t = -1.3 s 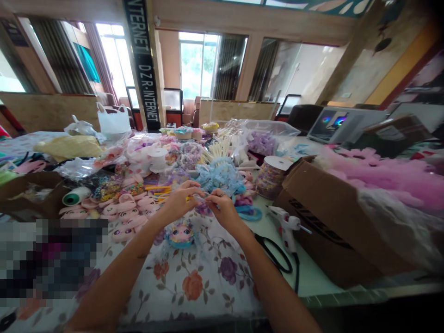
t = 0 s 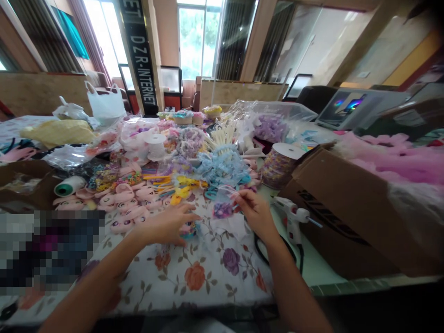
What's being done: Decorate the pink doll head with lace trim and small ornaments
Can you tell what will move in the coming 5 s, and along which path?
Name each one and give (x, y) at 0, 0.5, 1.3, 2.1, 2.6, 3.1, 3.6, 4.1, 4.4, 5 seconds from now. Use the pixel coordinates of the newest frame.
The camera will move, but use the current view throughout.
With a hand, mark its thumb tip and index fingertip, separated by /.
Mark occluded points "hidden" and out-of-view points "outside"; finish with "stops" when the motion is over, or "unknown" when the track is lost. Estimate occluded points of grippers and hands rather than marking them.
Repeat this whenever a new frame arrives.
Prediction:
small clear bag of beads: (223, 204) (227, 213) (224, 198) (203, 211) (199, 219) (201, 220) (205, 221) stops
doll head with blue lace trim: (189, 228) (185, 229) (163, 224) stops
left hand: (186, 241)/(201, 219) (177, 238)/(194, 222) (191, 245)/(196, 246) (204, 215)/(202, 205) (206, 223)/(203, 210) (205, 218)/(204, 215) (206, 220)/(207, 214) stops
right hand: (235, 197)/(233, 200) (234, 200)/(232, 204) (233, 190)/(231, 192) (220, 204)/(218, 217) (215, 211)/(210, 217) (209, 214)/(210, 218) (210, 213)/(213, 216) (209, 207)/(213, 212) (211, 207)/(213, 211) (208, 211)/(211, 216)

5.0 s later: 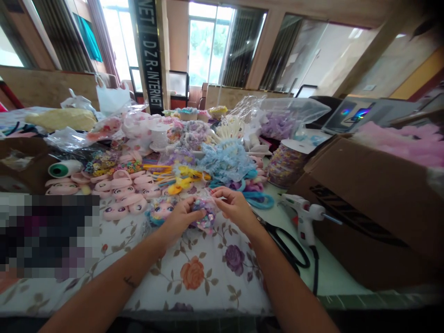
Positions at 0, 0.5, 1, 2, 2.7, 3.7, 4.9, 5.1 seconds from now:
left hand: (208, 210)/(207, 202) (209, 210)/(206, 207) (209, 211)/(208, 206) (205, 204)/(206, 211) (205, 203)/(213, 209) (207, 220)/(206, 202) (205, 205)/(205, 206) (209, 209)/(207, 205)

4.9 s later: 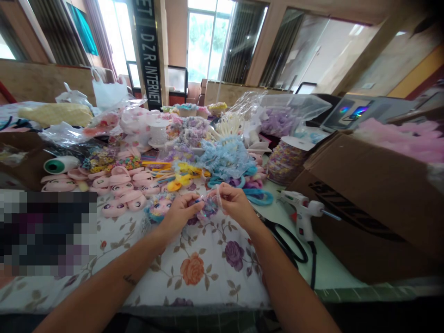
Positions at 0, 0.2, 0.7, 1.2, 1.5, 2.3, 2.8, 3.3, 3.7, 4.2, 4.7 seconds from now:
small clear bag of beads: (209, 206) (208, 207) (209, 207) (208, 209) (209, 207) (210, 206) (207, 206) (205, 202) (192, 182) (189, 181) (201, 192)
small teal bead: hidden hidden hidden hidden hidden hidden hidden (227, 182) (215, 189) (198, 208) hidden
left hand: (205, 202)/(205, 202) (209, 206)/(207, 201) (206, 202)/(205, 200) (205, 201)/(204, 202) (205, 203)/(201, 202) (205, 201)/(203, 200) (206, 202)/(207, 202) (204, 200)/(204, 199) (187, 184)/(185, 180) (186, 182)/(182, 180) (197, 191)/(197, 190)
right hand: (211, 196)/(207, 197) (207, 199)/(206, 202) (208, 200)/(208, 204) (209, 195)/(208, 202) (206, 200)/(206, 200) (210, 194)/(209, 197) (209, 191)/(210, 200) (228, 177)/(226, 183) (215, 189)/(216, 191) (201, 208)/(199, 208) (216, 190)/(213, 183)

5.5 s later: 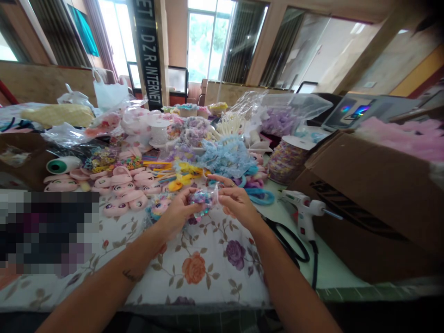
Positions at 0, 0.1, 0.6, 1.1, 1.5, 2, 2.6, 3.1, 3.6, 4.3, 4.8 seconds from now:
small clear bag of beads: (203, 199) (203, 199) (201, 199) (202, 197) (202, 197) (193, 182) (193, 185) (202, 199) (201, 201) (204, 199) (200, 190)
small teal bead: hidden hidden hidden hidden hidden (216, 187) (204, 197) hidden hidden hidden hidden
left hand: (209, 204)/(202, 192) (209, 204)/(203, 194) (208, 202)/(203, 194) (209, 203)/(204, 193) (208, 202)/(202, 193) (195, 188)/(191, 181) (195, 189)/(191, 183) (209, 207)/(204, 194) (207, 209)/(206, 194) (208, 207)/(205, 193) (202, 196)/(197, 186)

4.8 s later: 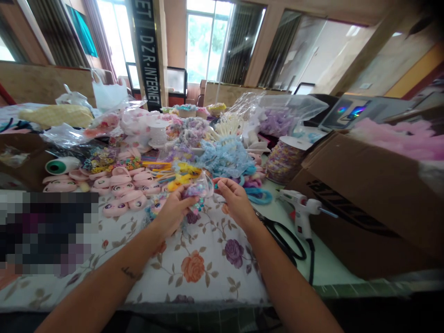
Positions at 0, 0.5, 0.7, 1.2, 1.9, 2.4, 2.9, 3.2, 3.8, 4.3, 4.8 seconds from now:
small clear bag of beads: (199, 190) (188, 180) (190, 181) (197, 193) (194, 193) (194, 193) (195, 188) (183, 178) (187, 184) (193, 190) (193, 189)
small teal bead: (219, 183) (202, 201) (202, 206) stops
left hand: (201, 196)/(196, 185) (192, 186)/(188, 179) (195, 190)/(192, 180) (203, 201)/(198, 187) (201, 199)/(196, 186) (202, 200)/(198, 189) (201, 196)/(196, 187) (190, 185)/(182, 178) (193, 190)/(187, 181) (199, 197)/(195, 187) (199, 197)/(195, 186)
right hand: (218, 182)/(217, 190) (202, 199)/(205, 204) (214, 184)/(213, 188) (208, 193)/(203, 194) (202, 189)/(197, 188) (200, 190)/(198, 189) (212, 179)/(210, 181) (210, 190)/(209, 190) (213, 181)/(209, 182) (200, 188)/(197, 184) (205, 182)/(203, 184)

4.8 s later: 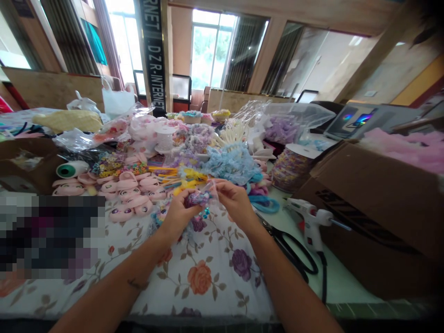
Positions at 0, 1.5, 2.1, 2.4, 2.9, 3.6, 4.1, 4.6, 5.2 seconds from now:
small clear bag of beads: (201, 197) (202, 200) (202, 196) (190, 186) (190, 186) (198, 191) (200, 194) (203, 198) (201, 194)
small teal bead: hidden hidden hidden (220, 194) (207, 211) (208, 213) hidden hidden hidden
left hand: (206, 205)/(201, 193) (207, 208)/(204, 196) (206, 204)/(202, 193) (197, 194)/(190, 184) (196, 194)/(189, 183) (203, 200)/(198, 189) (207, 203)/(203, 191) stops
right hand: (212, 189)/(210, 192) (206, 195)/(202, 196) (215, 186)/(214, 190) (221, 185)/(221, 190) (206, 211)/(209, 214) (219, 183)/(215, 183) (211, 187)/(208, 189) (210, 194)/(203, 194) (210, 188)/(206, 189)

